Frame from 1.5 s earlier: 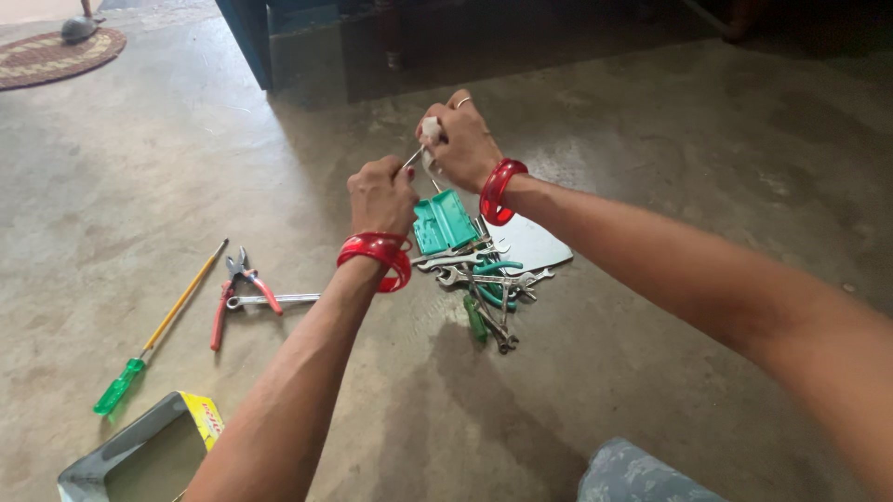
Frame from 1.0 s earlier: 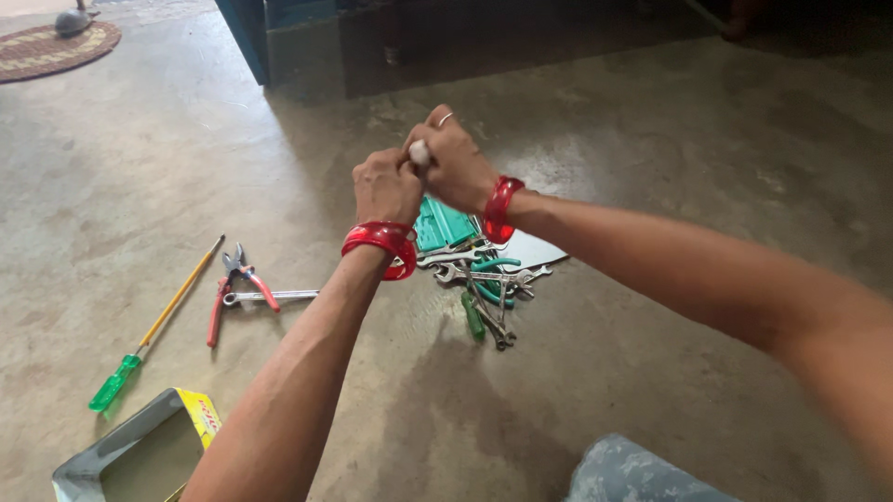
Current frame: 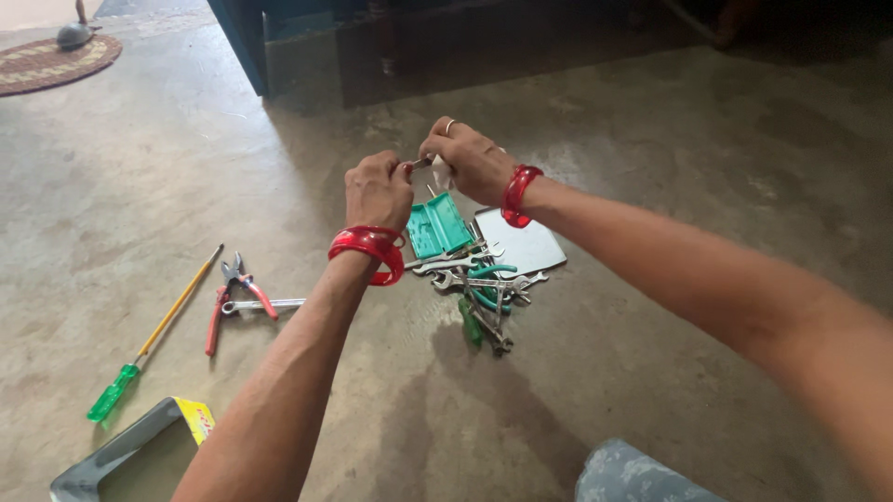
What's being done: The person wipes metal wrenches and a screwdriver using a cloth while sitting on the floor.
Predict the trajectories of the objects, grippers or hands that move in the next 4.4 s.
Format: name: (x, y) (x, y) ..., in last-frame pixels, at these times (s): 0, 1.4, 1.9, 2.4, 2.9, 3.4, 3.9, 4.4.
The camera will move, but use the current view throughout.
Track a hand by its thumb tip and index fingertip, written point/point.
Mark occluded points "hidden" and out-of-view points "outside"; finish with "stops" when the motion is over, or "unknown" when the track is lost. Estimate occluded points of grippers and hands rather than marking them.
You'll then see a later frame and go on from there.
silver open-ended wrench: (417, 163) (406, 166) (396, 129) (409, 140) (400, 137) (358, 140) (366, 179) (367, 180)
off-white cloth: (441, 172) (422, 140) (425, 150) (428, 155) (418, 153) (389, 156) (397, 191) (392, 192)
left hand: (404, 164)/(401, 170) (403, 162)/(386, 157) (392, 134)/(391, 138) (401, 145)/(406, 147) (392, 145)/(398, 149) (371, 114)/(357, 128) (364, 148)/(361, 162) (356, 148)/(361, 161)
right hand: (441, 163)/(425, 153) (401, 135)/(403, 120) (429, 89)/(412, 98) (425, 97)/(417, 111) (411, 106)/(403, 115) (372, 150)/(371, 146) (381, 193)/(384, 186) (384, 190)/(381, 179)

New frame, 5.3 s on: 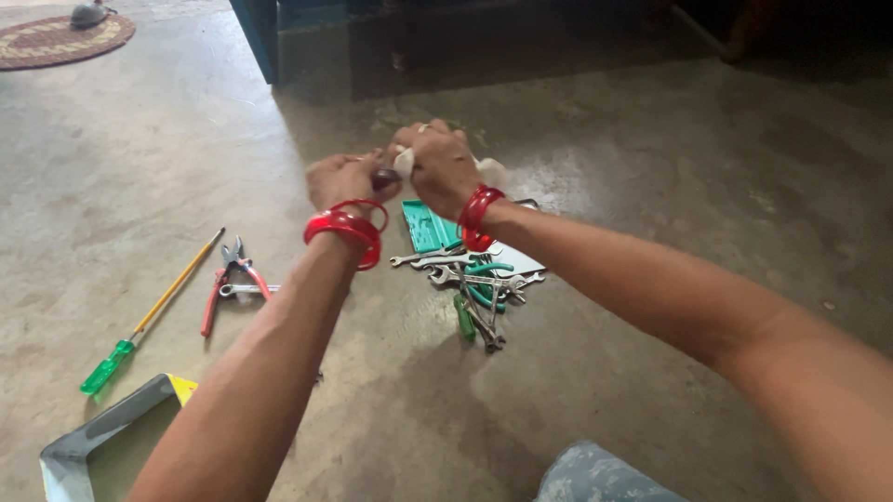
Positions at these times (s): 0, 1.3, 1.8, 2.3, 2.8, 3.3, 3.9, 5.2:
silver open-ended wrench: (385, 176) (362, 153) (357, 162) (367, 168) (393, 172) (365, 148) (363, 138) (380, 152)
off-white cloth: (406, 165) (413, 179) (424, 197) (420, 190) (407, 119) (381, 128) (391, 125) (411, 116)
left hand: (380, 146)/(378, 157) (320, 131)/(321, 149) (318, 128)/(318, 147) (366, 138)/(377, 138) (404, 128)/(405, 136) (368, 150)/(381, 136) (367, 141)/(382, 140) (344, 106)/(390, 143)
right hand: (394, 157)/(399, 160) (413, 145)/(405, 123) (391, 165)/(384, 155) (398, 140)/(392, 143) (430, 80)/(426, 81) (371, 135)/(373, 127) (393, 111)/(386, 93) (397, 110)/(400, 93)

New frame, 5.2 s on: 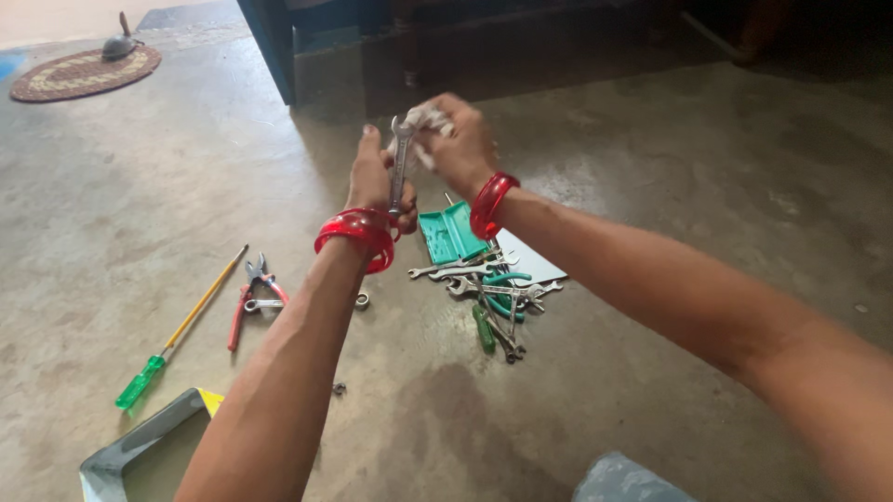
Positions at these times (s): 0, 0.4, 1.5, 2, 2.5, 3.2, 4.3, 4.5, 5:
off-white cloth: (428, 131) (408, 139) (427, 146) (430, 155) (430, 155) (430, 153) (433, 151) (422, 145) (416, 146)
left hand: (365, 125)/(409, 158) (382, 143)/(398, 176) (398, 145)/(410, 192) (405, 147)/(417, 186) (407, 150)/(417, 193) (408, 151)/(420, 188) (406, 158)/(419, 183) (400, 155)/(401, 156) (401, 161)/(403, 151)
right hand: (415, 126)/(418, 110) (401, 138)/(408, 128) (420, 124)/(420, 113) (423, 138)/(431, 121) (424, 140)/(434, 121) (425, 142)/(436, 121) (437, 127)/(432, 124) (429, 121)/(432, 116) (417, 130)/(413, 124)

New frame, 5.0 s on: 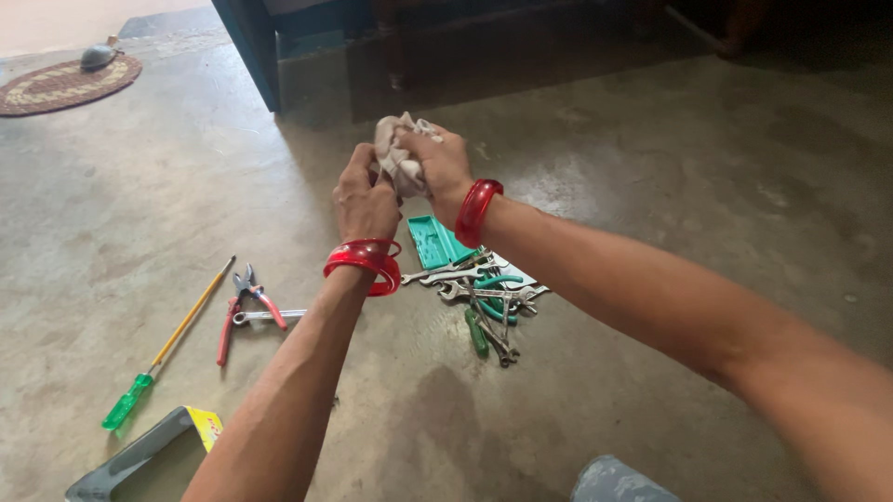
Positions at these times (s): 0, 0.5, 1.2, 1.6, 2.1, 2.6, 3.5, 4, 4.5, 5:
silver open-ended wrench: (381, 174) (383, 178) (386, 182) (389, 175) (399, 193) (376, 174) (375, 183) (374, 183) (378, 190) (390, 189)
off-white cloth: (399, 153) (388, 154) (389, 164) (371, 142) (391, 160) (387, 183) (391, 190) (388, 191) (396, 198) (419, 206)
left hand: (384, 170)/(386, 160) (379, 172)/(381, 142) (377, 181)/(375, 169) (331, 133)/(348, 140) (366, 149)/(367, 144) (361, 157)/(370, 152) (356, 167)/(361, 163) (354, 173)/(360, 164) stops
right hand: (399, 137)/(395, 131) (387, 149)/(389, 142) (389, 163)/(384, 149) (360, 153)/(358, 137) (377, 182)/(384, 144) (388, 194)/(382, 172) (393, 196)/(388, 181) (392, 202)/(388, 188) (398, 203)/(390, 189) (416, 203)/(408, 193)

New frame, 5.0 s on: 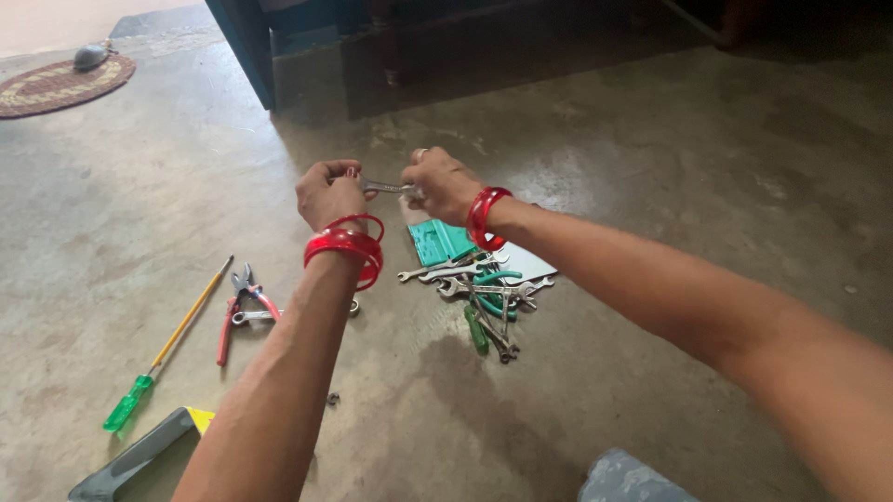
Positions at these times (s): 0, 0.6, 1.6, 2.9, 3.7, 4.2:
silver open-ended wrench: (385, 187) (386, 183) (383, 189) (380, 187) (376, 165) (396, 171)
off-white cloth: (414, 204) (407, 196) (390, 196) (395, 193) (411, 181) (413, 164)
left hand: (351, 173)/(355, 166) (361, 171)/(365, 162) (362, 179)/(365, 169) (361, 167)/(368, 164) (378, 180)/(379, 178) (387, 185)/(390, 183)
right hand: (412, 200)/(404, 190) (407, 198)/(393, 181) (393, 197)/(381, 188) (397, 205)/(396, 191) (399, 174)/(402, 168) (400, 137)/(400, 145)

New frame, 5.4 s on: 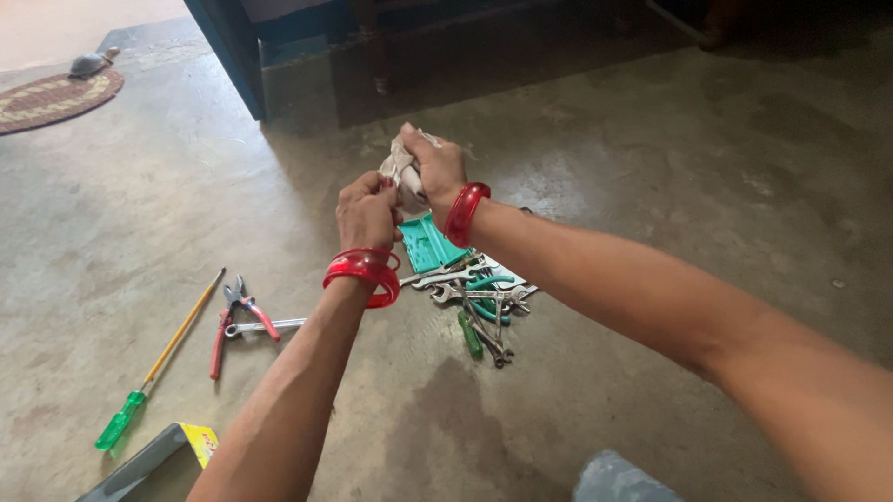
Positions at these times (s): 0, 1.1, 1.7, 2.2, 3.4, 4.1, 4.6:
silver open-ended wrench: (395, 179) (360, 184) (378, 205) (374, 203) (374, 161) (369, 168) hidden
off-white cloth: (405, 173) (387, 214) (382, 191) (381, 192) (389, 176) (383, 163) (393, 162)
left hand: (391, 189)/(398, 194) (342, 146)/(343, 151) (357, 163)/(351, 166) (345, 161)/(345, 170) (369, 182)/(384, 184) (359, 165)/(369, 178) (380, 168)/(384, 168)
right hand: (406, 127)/(399, 148) (367, 213)/(375, 214) (361, 194)/(370, 193) (362, 197)/(374, 193) (383, 137)/(381, 150) (377, 128)/(370, 130) (388, 128)/(378, 129)

